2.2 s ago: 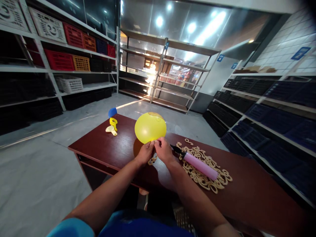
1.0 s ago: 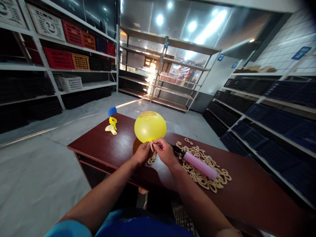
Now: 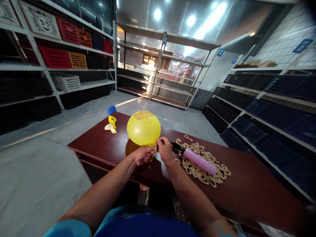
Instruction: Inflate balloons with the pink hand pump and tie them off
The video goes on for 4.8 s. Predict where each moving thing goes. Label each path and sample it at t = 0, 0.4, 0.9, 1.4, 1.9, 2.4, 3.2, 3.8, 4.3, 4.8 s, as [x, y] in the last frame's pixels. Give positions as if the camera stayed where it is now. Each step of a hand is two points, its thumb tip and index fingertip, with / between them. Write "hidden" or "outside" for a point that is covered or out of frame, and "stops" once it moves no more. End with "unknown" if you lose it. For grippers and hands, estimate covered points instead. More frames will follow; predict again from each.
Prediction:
yellow balloon: [144, 128] [143, 125] [151, 115] [164, 113] hidden hidden hidden hidden hidden hidden
cream balloon: [110, 128] [110, 128] [111, 128] [135, 136] [148, 145] [153, 144] [139, 135] [137, 134] [137, 137] [130, 111]
pink hand pump: [196, 159] [196, 159] [196, 159] [196, 159] [196, 159] [196, 159] [168, 152] [167, 152] [162, 152] [160, 133]
left hand: [155, 151]/[150, 152] [152, 141]/[153, 146] [110, 126]/[102, 127] [133, 134]/[130, 135] [135, 143]/[132, 141] [148, 135]/[153, 138] [140, 132]/[141, 130] [140, 132]/[140, 130] [140, 132]/[142, 134] [135, 103]/[138, 111]
right hand: [157, 139]/[156, 141] [160, 134]/[161, 134] [162, 126]/[164, 125] [140, 142]/[141, 141] [147, 143]/[149, 146] unknown

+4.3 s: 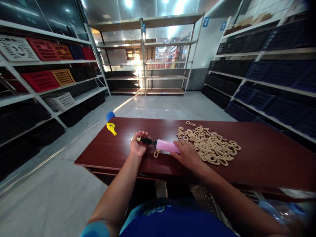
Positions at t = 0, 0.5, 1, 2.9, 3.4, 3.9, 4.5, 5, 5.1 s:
cream balloon: [135, 138] [119, 115] [129, 112] [128, 108] [113, 98] [123, 92] [128, 95] [130, 108] [126, 95]
pink hand pump: [165, 145] [159, 127] [167, 127] [172, 125] [174, 123] [173, 123] [172, 124] stops
left hand: [139, 132]/[141, 134] [125, 105]/[129, 112] [140, 109]/[144, 115] [146, 109]/[145, 114] [135, 101]/[134, 105] [144, 98]/[143, 103] [148, 103]/[146, 108] [151, 110]/[149, 114] [146, 105]/[144, 109]
right hand: [172, 152]/[174, 144] [166, 133]/[167, 127] [174, 132]/[174, 127] [179, 129]/[178, 124] [182, 127]/[181, 123] [179, 128]/[179, 123] [178, 129]/[178, 125] [175, 131]/[176, 126] [177, 130]/[177, 125]

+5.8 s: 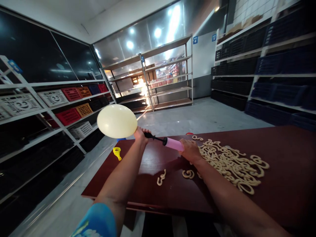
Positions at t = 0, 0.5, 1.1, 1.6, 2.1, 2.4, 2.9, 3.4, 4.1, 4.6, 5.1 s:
cream balloon: [117, 121] [124, 131] [124, 131] [121, 134] [117, 137] [114, 139] [120, 141] [145, 132] [171, 134] [147, 137] [149, 136]
pink hand pump: [173, 144] [170, 146] [171, 146] [171, 147] [174, 146] [169, 151] [199, 167] [218, 173] stops
left hand: [141, 127]/[140, 131] [148, 132]/[147, 136] stops
right hand: [182, 149]/[180, 143] [179, 151]/[178, 146] [179, 152]/[178, 146] [180, 152]/[179, 146] [182, 150]/[181, 144] [166, 156]/[168, 140] [177, 160]/[177, 153] [175, 161]/[176, 154] [163, 157]/[158, 157] [186, 158]/[183, 154] [191, 151]/[190, 152]

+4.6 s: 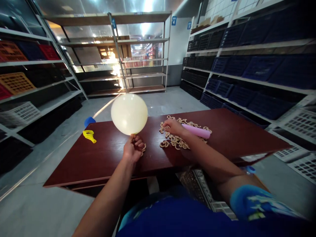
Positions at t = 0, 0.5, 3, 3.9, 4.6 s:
cream balloon: [129, 114] [132, 113] [113, 119] [117, 117] [117, 119]
left hand: [136, 134]/[135, 139] [133, 132]/[133, 135] [123, 134]/[120, 138] [122, 138]/[128, 139] [126, 137]/[131, 141]
right hand: [163, 132]/[161, 129] [168, 126]/[167, 126] unknown

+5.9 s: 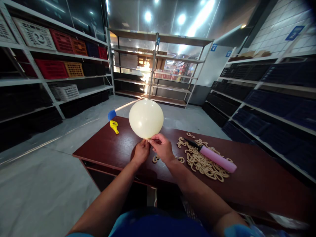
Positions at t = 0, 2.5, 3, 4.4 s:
yellow balloon: [114, 126] [130, 131] [136, 134] [135, 141]
pink hand pump: [213, 157] [208, 153] [167, 154] [160, 147]
left hand: [148, 140]/[151, 143] [131, 135]/[132, 132] [138, 132]/[138, 130] [139, 131]/[141, 133]
right hand: [150, 140]/[151, 140] [209, 158]/[213, 152] [168, 162]/[170, 151] [161, 154]/[164, 145]

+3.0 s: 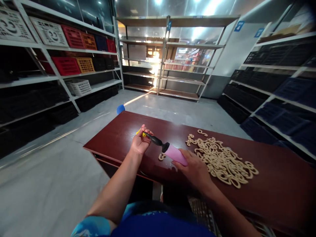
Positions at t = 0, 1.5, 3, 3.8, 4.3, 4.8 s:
yellow balloon: [139, 133] [138, 139] hidden [167, 105] [158, 102] [146, 90]
pink hand pump: [174, 153] [167, 146] [179, 132] [182, 131] stops
right hand: [175, 162]/[178, 151] [167, 152]/[172, 143] [182, 140]/[184, 135] [185, 138]/[186, 134] stops

